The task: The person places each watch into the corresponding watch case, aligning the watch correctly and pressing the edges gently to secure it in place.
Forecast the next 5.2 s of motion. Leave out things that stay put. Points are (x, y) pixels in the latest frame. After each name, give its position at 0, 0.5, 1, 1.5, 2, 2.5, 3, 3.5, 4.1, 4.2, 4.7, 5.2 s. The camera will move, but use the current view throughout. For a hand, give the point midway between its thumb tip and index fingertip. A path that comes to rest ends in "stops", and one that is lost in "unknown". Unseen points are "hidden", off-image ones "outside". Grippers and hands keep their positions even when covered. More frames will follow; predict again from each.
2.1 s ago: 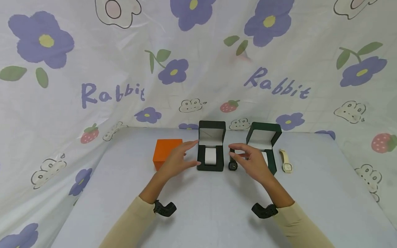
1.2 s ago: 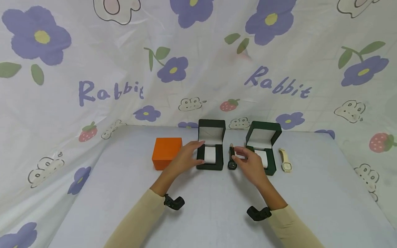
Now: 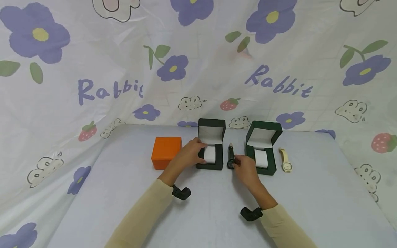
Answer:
black wristwatch: (231, 163) (230, 163) (228, 163) (228, 160) (226, 156) (227, 155) (228, 154) (230, 151) (230, 151) (230, 151) (227, 151) (224, 154)
right hand: (234, 157) (232, 158) (230, 159) (230, 156) (229, 152) (230, 151) (231, 151) (233, 148) (234, 147) (234, 147) (231, 148) (228, 149)

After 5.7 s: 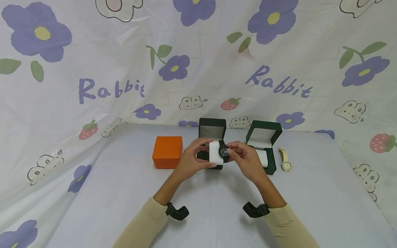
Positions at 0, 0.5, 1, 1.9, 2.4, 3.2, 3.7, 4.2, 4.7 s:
right hand: (227, 147) (226, 146) (226, 146) (223, 153) (224, 154) (225, 154) (225, 151) (224, 155) (224, 156)

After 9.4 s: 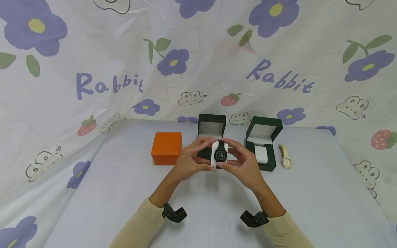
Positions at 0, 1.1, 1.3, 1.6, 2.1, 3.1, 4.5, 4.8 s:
black wristwatch: (221, 155) (216, 148) (216, 146) (216, 143) (213, 143) (212, 144) (210, 146) (210, 147)
white watch cushion: (219, 154) (215, 150) (215, 148) (215, 146) (213, 145) (211, 147) (210, 150) (210, 150)
left hand: (217, 152) (214, 147) (214, 145) (214, 143) (212, 142) (211, 145) stops

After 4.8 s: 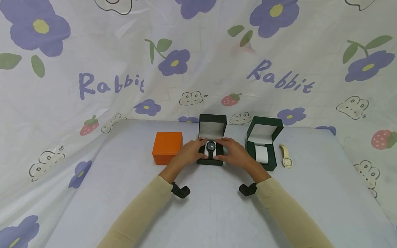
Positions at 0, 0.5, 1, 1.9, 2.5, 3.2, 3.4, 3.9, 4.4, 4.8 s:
right hand: (216, 147) (217, 146) (231, 118) (219, 111) (216, 116) (215, 122) (215, 124) (214, 130) (214, 140) (214, 142)

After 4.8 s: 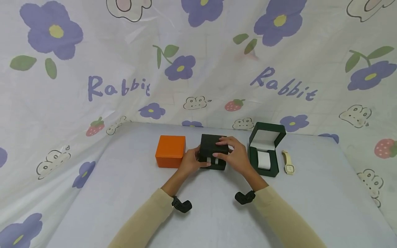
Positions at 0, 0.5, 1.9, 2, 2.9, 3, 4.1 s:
left hand: (209, 150) (209, 151) (208, 152) (208, 152) (208, 150) (207, 149) (230, 146)
right hand: (216, 146) (216, 149) (216, 154) (216, 154) (218, 153) (220, 152) (250, 152)

